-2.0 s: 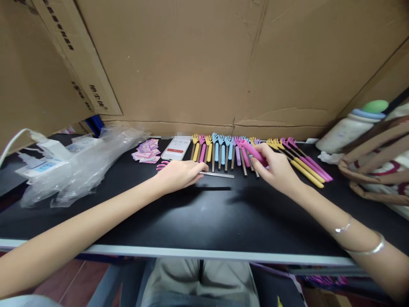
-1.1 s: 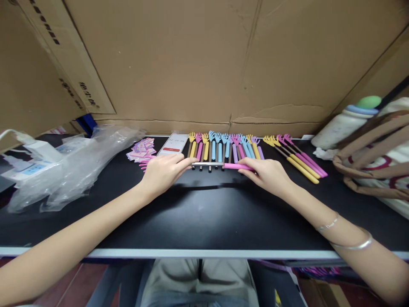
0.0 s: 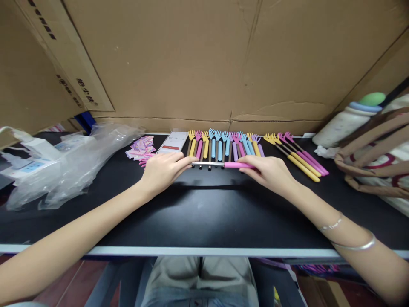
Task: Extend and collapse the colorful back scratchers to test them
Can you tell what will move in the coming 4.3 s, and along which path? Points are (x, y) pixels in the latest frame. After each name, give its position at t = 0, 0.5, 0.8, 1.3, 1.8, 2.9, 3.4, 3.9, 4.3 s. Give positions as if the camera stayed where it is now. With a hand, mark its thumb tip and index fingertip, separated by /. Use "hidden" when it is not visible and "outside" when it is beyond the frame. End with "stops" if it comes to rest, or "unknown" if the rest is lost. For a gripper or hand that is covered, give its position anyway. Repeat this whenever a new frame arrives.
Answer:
pink telescopic back scratcher: (194, 164) (193, 163) (193, 164) (193, 164) (192, 167) (189, 164) (185, 155) (185, 157) (186, 158)
pink handle grip: (242, 165) (242, 165) (242, 164) (242, 165) (242, 166) (241, 167) (250, 160) (250, 162) (247, 164)
left hand: (190, 164)/(193, 159) (190, 163)/(193, 159) (189, 164)/(193, 159) (190, 166)/(193, 160) (192, 170)/(191, 166) (191, 166)/(192, 160) (177, 155)/(173, 153) (179, 157)/(177, 154) (180, 158)/(178, 155)
right hand: (241, 169)/(240, 165) (241, 169)/(241, 164) (241, 168)/(241, 164) (241, 168)/(240, 164) (241, 170)/(240, 165) (239, 171)/(243, 167) (249, 163)/(251, 161) (248, 165)/(251, 165) (249, 162)/(249, 168)

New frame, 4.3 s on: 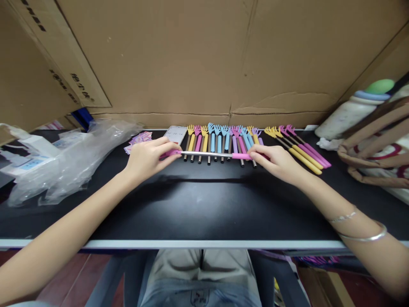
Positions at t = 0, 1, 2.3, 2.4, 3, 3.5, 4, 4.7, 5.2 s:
pink telescopic back scratcher: (185, 153) (180, 145) (181, 146) (181, 146) (181, 149) (183, 152) (180, 149) (182, 148) (184, 152)
pink handle grip: (248, 157) (241, 147) (240, 145) (240, 145) (241, 147) (239, 152) (236, 153) (239, 151) (237, 155)
left hand: (179, 152)/(177, 150) (171, 146)/(169, 144) (172, 148)/(171, 146) (173, 148)/(171, 147) (175, 151)/(173, 147) (177, 153)/(175, 149) (172, 148)/(169, 146) (173, 149)/(170, 147) (177, 153)/(176, 149)
right hand: (249, 155)/(250, 162) (258, 144)/(262, 152) (257, 147)/(256, 146) (258, 146)/(257, 145) (260, 144)/(268, 158) (257, 143)/(262, 162) (253, 152)/(257, 158) (254, 154)/(258, 154) (253, 153)/(258, 163)

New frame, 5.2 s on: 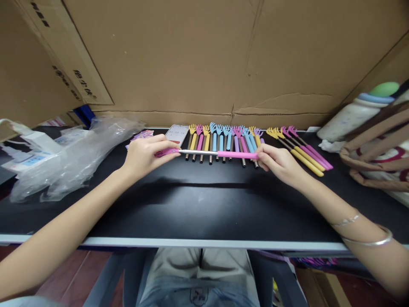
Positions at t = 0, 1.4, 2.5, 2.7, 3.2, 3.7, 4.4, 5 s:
pink telescopic back scratcher: (186, 151) (186, 151) (190, 156) (190, 157) (190, 155) (187, 153) (190, 157) (192, 158)
pink handle grip: (239, 155) (237, 156) (235, 158) (234, 159) (236, 157) (232, 158) stops
left hand: (179, 152)/(178, 148) (178, 152)/(178, 149) (183, 156)/(182, 154) (183, 156)/(182, 155) (182, 153)/(181, 152) (180, 152)/(179, 151) (185, 157)/(183, 154) (186, 158)/(185, 155)
right hand: (256, 154)/(260, 164) (253, 160)/(253, 161) (252, 156)/(249, 168) (250, 157)/(249, 171) (254, 153)/(252, 166) (248, 161)/(248, 163) (249, 163)/(253, 168) (249, 162)/(253, 167)

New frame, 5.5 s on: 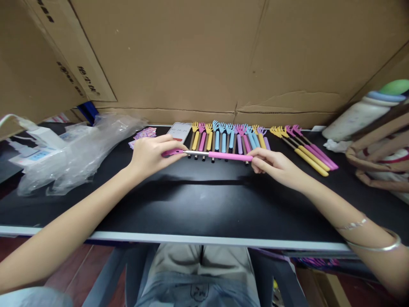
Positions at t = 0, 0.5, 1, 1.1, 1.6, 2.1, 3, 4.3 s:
pink telescopic back scratcher: (191, 153) (191, 154) (192, 156) (192, 157) (193, 158) (194, 159) (195, 153) (205, 158)
pink handle grip: (231, 157) (229, 160) (231, 161) (232, 161) (232, 161) (233, 163) (236, 157) (244, 159)
left hand: (185, 151)/(183, 148) (185, 153)/(182, 152) (185, 155)/(185, 153) (186, 156)/(185, 153) (187, 157)/(186, 154) (188, 158)/(187, 155) (185, 153)/(181, 148) (192, 157)/(188, 156)
right hand: (251, 160)/(248, 163) (251, 165)/(248, 168) (253, 164)/(249, 166) (254, 164)/(250, 167) (253, 165)/(251, 169) (250, 168)/(249, 170) (255, 162)/(254, 163) (254, 163)/(252, 163)

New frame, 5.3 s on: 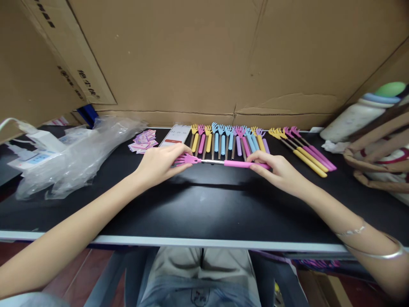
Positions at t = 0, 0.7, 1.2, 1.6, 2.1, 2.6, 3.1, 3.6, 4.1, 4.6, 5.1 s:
pink telescopic back scratcher: (212, 161) (212, 162) (214, 166) (220, 172) (220, 172) (220, 173) (217, 174) (216, 173) (218, 157) (216, 159) (222, 161)
pink handle grip: (247, 165) (245, 167) (246, 166) (250, 166) (251, 168) (250, 170) (249, 173) (246, 173) (238, 160) hidden hidden
left hand: (191, 163)/(188, 155) (190, 162)/(188, 158) (195, 168)/(195, 164) (200, 181)/(200, 174) (202, 181)/(203, 174) (201, 180)/(202, 176) (198, 179)/(199, 175) (198, 176)/(198, 172) (205, 157)/(203, 157) (210, 160)/(200, 160) (189, 158)/(178, 161)
right hand: (250, 166)/(248, 166) (251, 165)/(250, 170) (251, 164)/(250, 167) (255, 162)/(255, 166) (256, 163)/(256, 168) (258, 165)/(256, 171) (249, 176)/(251, 175) (243, 175)/(239, 173) (232, 160)/(232, 161) (227, 161)/(229, 161) (258, 161)/(256, 160)

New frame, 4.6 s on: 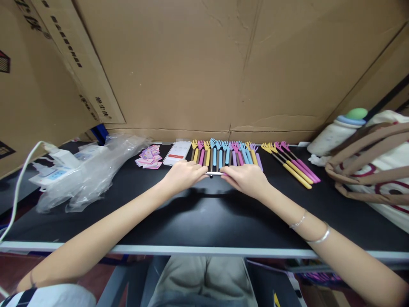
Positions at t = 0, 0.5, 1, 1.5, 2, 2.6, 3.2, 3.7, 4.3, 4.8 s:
pink telescopic back scratcher: (213, 173) (218, 175) (223, 165) (224, 164) (221, 162) (214, 164) (213, 176) (213, 177) (216, 167) (220, 165)
pink handle grip: hidden hidden hidden hidden hidden hidden (263, 177) (244, 179) hidden hidden
left hand: (208, 175)/(199, 174) (190, 173)/(180, 175) (158, 164)/(150, 166) (147, 161)/(138, 164) (137, 159)/(126, 163) (145, 159)/(143, 163) (188, 176)/(182, 179) (207, 177)/(200, 178) (167, 168)/(162, 169) (140, 164)/(134, 165)
right hand: (222, 175)/(225, 175) (249, 175)/(249, 173) (290, 168)/(292, 165) (306, 167)/(307, 165) (310, 167)/(308, 164) (284, 170)/(281, 167) (242, 177)/(244, 180) (220, 179)/(224, 180) (267, 170)/(270, 170) (298, 169)/(298, 166)

